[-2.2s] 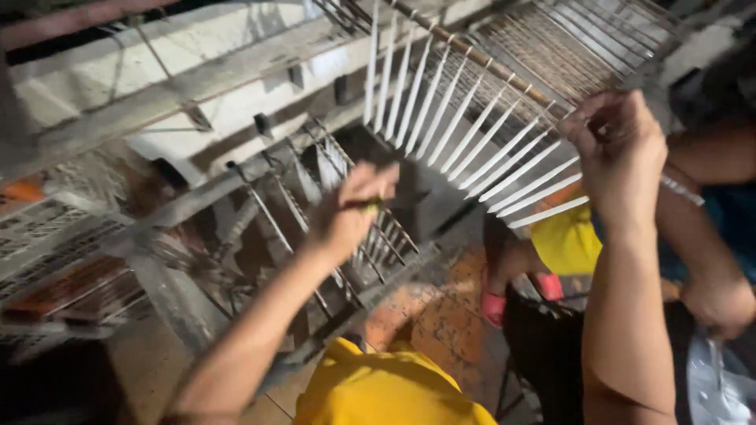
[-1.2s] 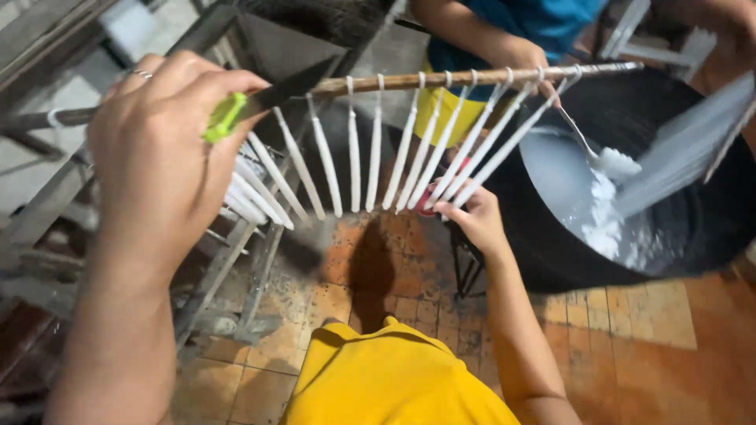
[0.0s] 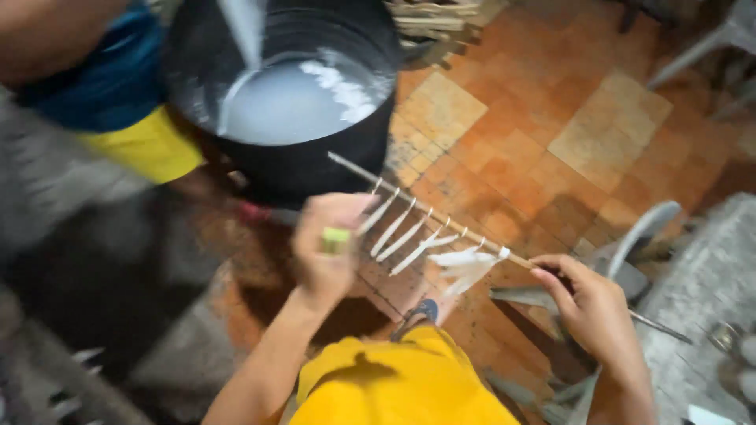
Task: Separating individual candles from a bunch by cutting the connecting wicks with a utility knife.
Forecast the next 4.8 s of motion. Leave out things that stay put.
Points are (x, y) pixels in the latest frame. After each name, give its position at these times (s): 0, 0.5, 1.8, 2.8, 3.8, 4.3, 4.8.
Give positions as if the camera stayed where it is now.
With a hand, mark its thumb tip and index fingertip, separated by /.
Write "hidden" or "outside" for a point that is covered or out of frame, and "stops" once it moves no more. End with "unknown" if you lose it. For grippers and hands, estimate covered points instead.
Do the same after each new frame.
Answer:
green utility knife: (334, 238) (578, 115) outside outside outside outside outside
bunch of white candles: (435, 248) (593, 110) outside outside outside outside outside
thin wooden rod: (502, 253) (600, 88) outside outside hidden hidden hidden
left hand: (361, 206)/(369, 210) (590, 115)/(601, 103) outside outside outside unknown
right hand: (533, 270)/(529, 260) (624, 108)/(620, 100) outside outside outside outside outside

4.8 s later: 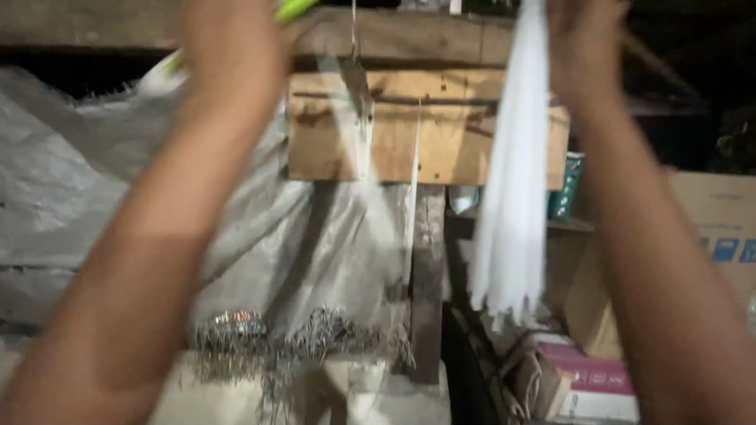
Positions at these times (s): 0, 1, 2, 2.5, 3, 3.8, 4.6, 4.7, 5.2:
green utility knife: (260, 24) (406, 39) (427, 141) (432, 151) (424, 153) (414, 200) (412, 264) (410, 265) (407, 286)
bunch of white candles: (516, 177) (440, 205) (434, 208) (432, 223) (438, 220) (431, 218) (428, 221) stops
single white candle: (364, 171) (474, 168) (412, 212) (436, 219) (417, 220) (431, 218) (429, 225) (429, 227) (439, 231)
left hand: (308, 20)/outside (429, 35)/(419, 22) (444, 158)/(427, 141) (456, 160)/(434, 159) (440, 174)/(422, 150) (434, 222)/(418, 198) (438, 272)/(435, 279) (436, 274)/(435, 273) (428, 288)/(437, 287)
right hand: outside (492, 57)/(459, 47) (442, 178)/(452, 185) (455, 163)/(461, 219) (442, 180)/(429, 178) (436, 154)/(420, 167) (438, 187)/(425, 193) (437, 188)/(423, 194) (433, 194)/(428, 195)

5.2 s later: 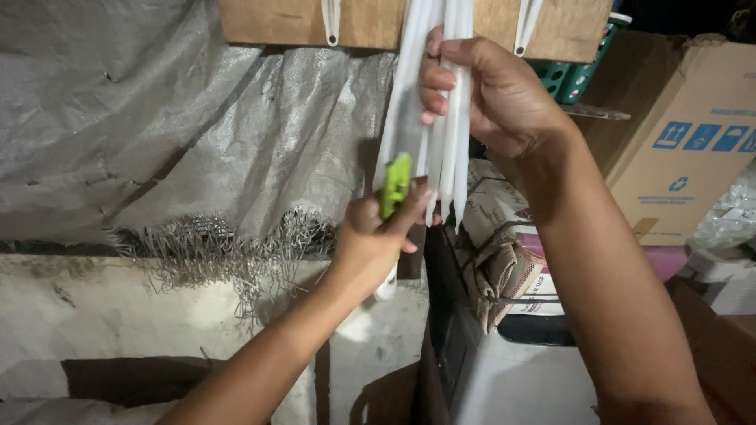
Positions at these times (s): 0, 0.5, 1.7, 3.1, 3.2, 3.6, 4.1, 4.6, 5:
green utility knife: (396, 189) (404, 166) (332, 203) (372, 210) (378, 212) (387, 204) (408, 202) (343, 219) (398, 172)
small white candle tip: hidden hidden hidden (468, 207) (467, 208) (464, 202) (453, 208) (439, 289) hidden
left hand: (424, 192)/(433, 188) (438, 181)/(433, 181) (358, 209)/(359, 195) (320, 218)/(364, 187) (327, 228)/(365, 195) (384, 221)/(377, 193) (399, 190)/(363, 240) (350, 228)/(341, 225) (405, 186)/(397, 181)
right hand: (441, 54)/(431, 57) (439, 55)/(429, 55) (483, 45)/(448, 71) (466, 212)/(453, 220) (465, 213)/(452, 225) (459, 210)/(453, 233) (450, 213)/(432, 219) (445, 310)/(434, 297) (424, 304)/(418, 292)

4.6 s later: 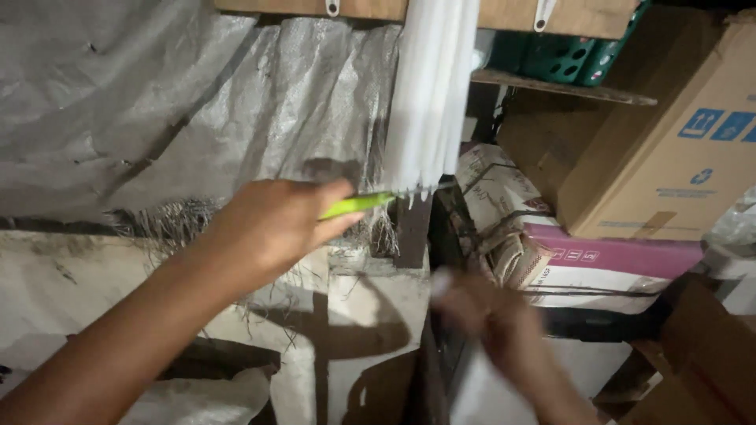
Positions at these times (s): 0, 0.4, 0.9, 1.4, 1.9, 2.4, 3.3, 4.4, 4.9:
green utility knife: (343, 208) (401, 160) (452, 96) (437, 92) (424, 161) (359, 194) (360, 197) (447, 85) (454, 96)
bunch of white candles: (432, 83) (432, 83) (419, 60) (442, 75) (430, 73) (427, 80) (422, 82) (436, 64) (439, 57)
small white candle tip: hidden hidden hidden hidden (438, 207) (449, 205) (459, 212) hidden hidden
left hand: (349, 217)/(341, 213) (408, 176)/(400, 169) (454, 121)/(439, 109) (451, 143)/(422, 113) (447, 185)/(424, 173) (354, 196)/(333, 192) (360, 199)/(347, 187) (451, 106)/(430, 102) (464, 148)/(438, 112)
right hand: (446, 305)/(436, 291) (426, 295)/(420, 283) (427, 186)/(440, 178) (470, 102)/(469, 115) (459, 101)/(446, 137) (464, 109)/(445, 125) (463, 237)/(448, 234) (420, 193)/(419, 207) (476, 106)/(454, 144)

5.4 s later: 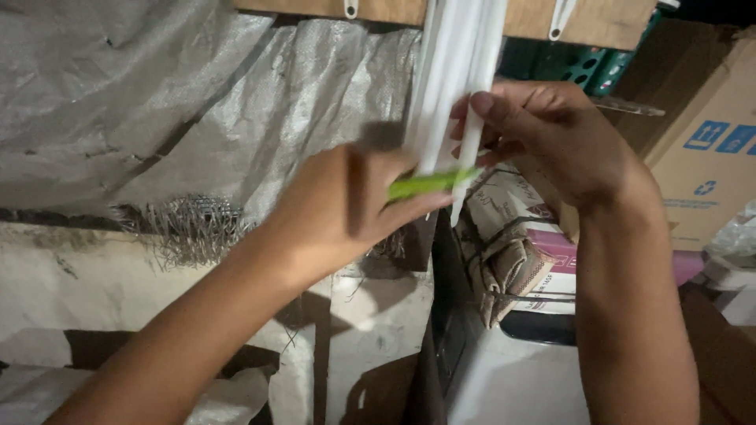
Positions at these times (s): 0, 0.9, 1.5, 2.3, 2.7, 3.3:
green utility knife: (423, 184) (380, 197) (383, 198) (505, 102) (461, 84) (444, 113)
bunch of white candles: (455, 80) (456, 86) (456, 86) (461, 47) (458, 75) (454, 67)
small white candle tip: (456, 213) (475, 205) (430, 290) hidden hidden hidden
left hand: (444, 198)/(410, 189) (351, 188)/(353, 200) (369, 199)/(365, 204) (480, 85)/(443, 101) (460, 114)/(439, 103) (462, 161)/(442, 138)
right hand: (480, 100)/(453, 127) (473, 220)/(455, 207) (428, 312)/(430, 310) (435, 198)/(459, 145) (434, 189)/(436, 198) (488, 134)/(455, 151)

